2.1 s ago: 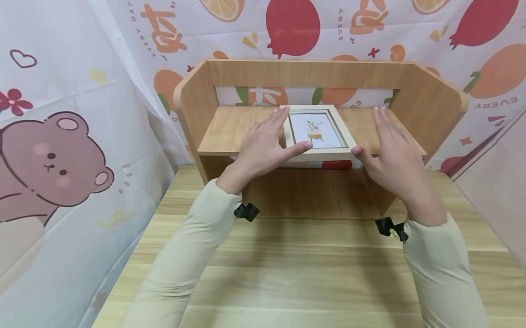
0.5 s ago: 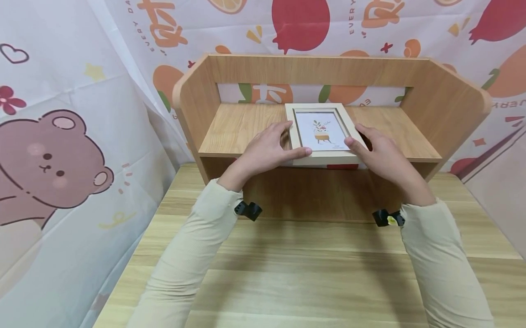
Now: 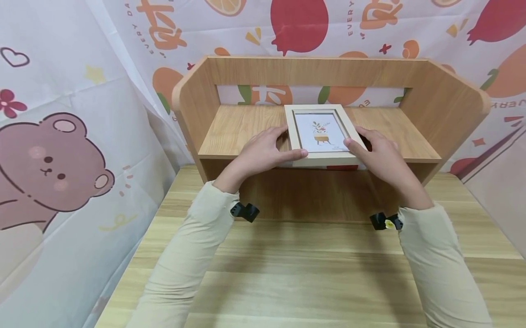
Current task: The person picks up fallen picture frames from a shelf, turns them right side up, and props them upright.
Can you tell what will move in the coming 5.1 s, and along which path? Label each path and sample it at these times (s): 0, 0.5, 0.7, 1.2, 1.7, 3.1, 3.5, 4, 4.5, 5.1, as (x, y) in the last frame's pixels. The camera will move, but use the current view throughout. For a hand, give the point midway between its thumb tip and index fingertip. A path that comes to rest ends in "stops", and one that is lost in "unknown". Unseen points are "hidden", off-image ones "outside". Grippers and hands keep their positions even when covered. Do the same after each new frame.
cream picture frame with plant print: (321, 132) (321, 133) (322, 132) (322, 127) (322, 119) (321, 101) (322, 97) (326, 96) stops
left hand: (284, 138) (286, 138) (286, 137) (284, 136) (282, 133) (278, 122) (278, 121) (278, 121) stops
right hand: (336, 132) (338, 135) (338, 135) (339, 132) (341, 127) (339, 121) stops

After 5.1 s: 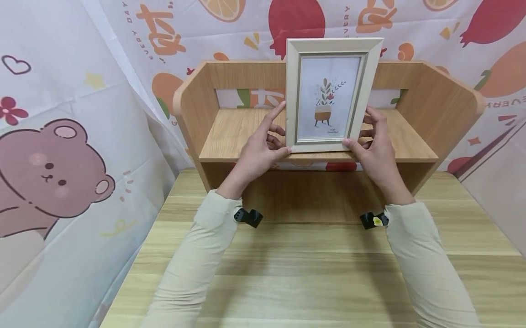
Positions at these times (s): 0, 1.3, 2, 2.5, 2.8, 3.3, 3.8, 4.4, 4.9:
cream picture frame with plant print: (328, 98) (332, 102) (333, 101) (333, 101) (334, 101) (333, 100) (335, 99) stops
left hand: (274, 126) (275, 132) (276, 132) (279, 133) (281, 135) (283, 137) (288, 138) (294, 140) (298, 141)
right hand: (340, 122) (343, 123) (344, 119) (342, 116) (342, 115) (340, 114) (339, 112) (337, 109) (337, 107)

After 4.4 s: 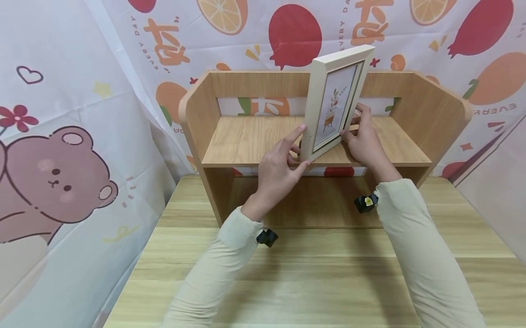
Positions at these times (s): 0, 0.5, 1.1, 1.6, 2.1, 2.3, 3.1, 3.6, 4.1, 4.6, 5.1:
left hand: (294, 145) (297, 146) (299, 146) (300, 145) (300, 145) (300, 145) (300, 145) (300, 145) (299, 148) (300, 149) (305, 150)
right hand: (334, 116) (334, 114) (332, 113) (332, 112) (332, 114) (337, 104) (323, 70) (312, 74) (308, 70) (312, 72) (318, 72)

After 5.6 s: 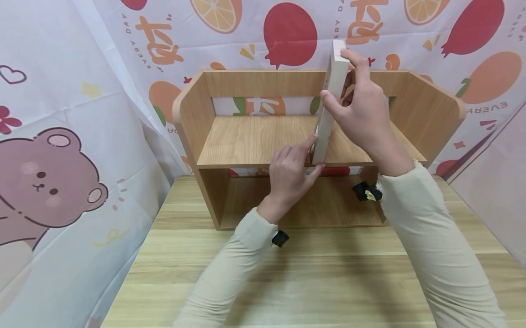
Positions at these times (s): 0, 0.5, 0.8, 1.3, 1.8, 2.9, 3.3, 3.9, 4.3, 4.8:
cream picture frame with plant print: (330, 104) (332, 103) (333, 102) (333, 102) (332, 103) (323, 103) (315, 103) (309, 104) stops
left hand: (307, 149) (310, 148) (310, 147) (310, 147) (303, 145) (282, 138) (273, 138) (269, 140) stops
right hand: (319, 70) (323, 69) (323, 69) (323, 69) (321, 69) (306, 69) (293, 72) (284, 71) stops

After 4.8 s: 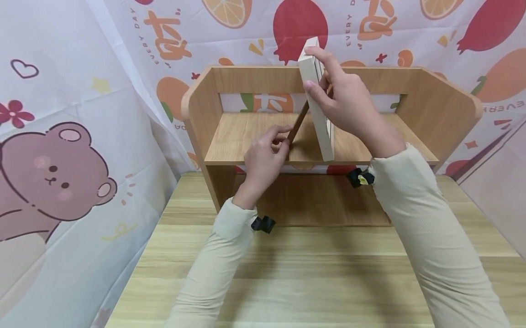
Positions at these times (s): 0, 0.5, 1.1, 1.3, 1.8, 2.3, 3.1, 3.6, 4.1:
left hand: (276, 134) (274, 130) (273, 127) (272, 127) (275, 127) (295, 140) (294, 141) (288, 138) (286, 138)
right hand: (293, 65) (290, 65) (285, 65) (284, 65) (282, 65) (279, 65) (277, 64) (274, 62) (285, 52)

